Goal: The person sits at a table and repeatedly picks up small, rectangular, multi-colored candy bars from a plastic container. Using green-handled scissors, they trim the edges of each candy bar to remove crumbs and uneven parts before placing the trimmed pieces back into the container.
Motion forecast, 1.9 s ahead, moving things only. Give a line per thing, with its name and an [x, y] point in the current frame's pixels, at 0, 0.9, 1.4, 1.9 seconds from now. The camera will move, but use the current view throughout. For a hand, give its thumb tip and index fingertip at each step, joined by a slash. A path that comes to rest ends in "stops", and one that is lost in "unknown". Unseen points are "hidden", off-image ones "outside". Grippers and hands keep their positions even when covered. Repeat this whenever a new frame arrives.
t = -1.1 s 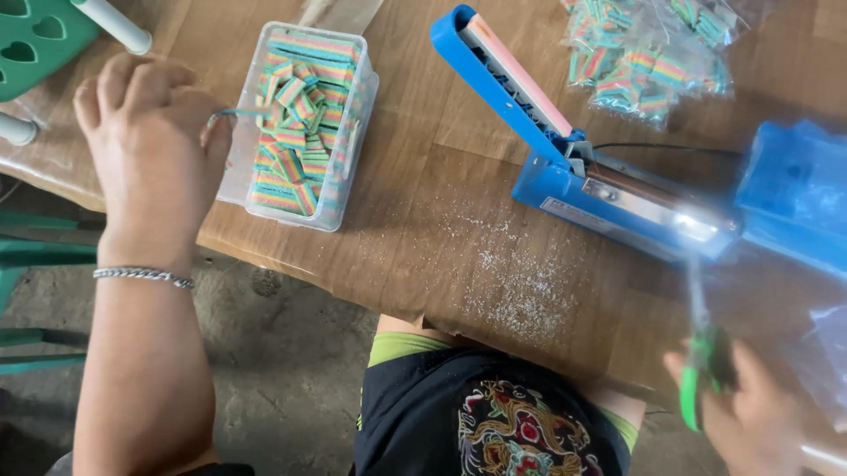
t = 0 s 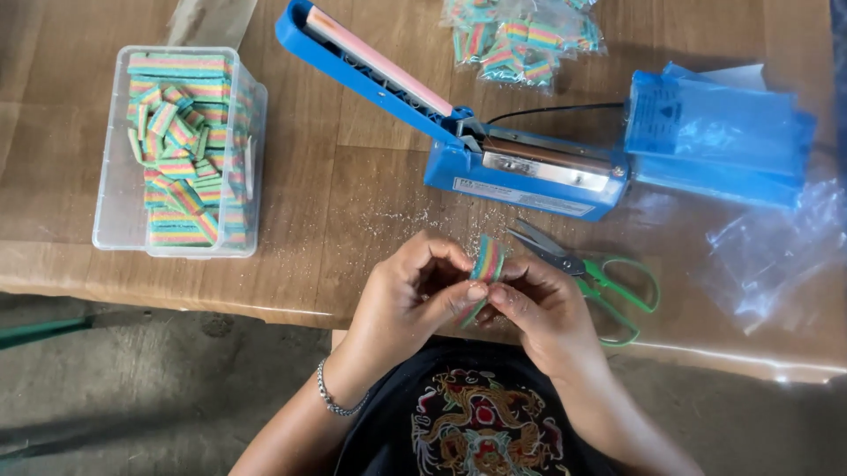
rainbow candy strip: [486, 264] [496, 267] [498, 273] [492, 281]
left hand: [479, 288]/[467, 261] [489, 308]/[473, 291] [492, 304]/[470, 291] [489, 311]/[481, 258]
right hand: [490, 288]/[491, 286] [495, 297]/[494, 285] [497, 306]/[497, 289] [492, 309]/[496, 298]

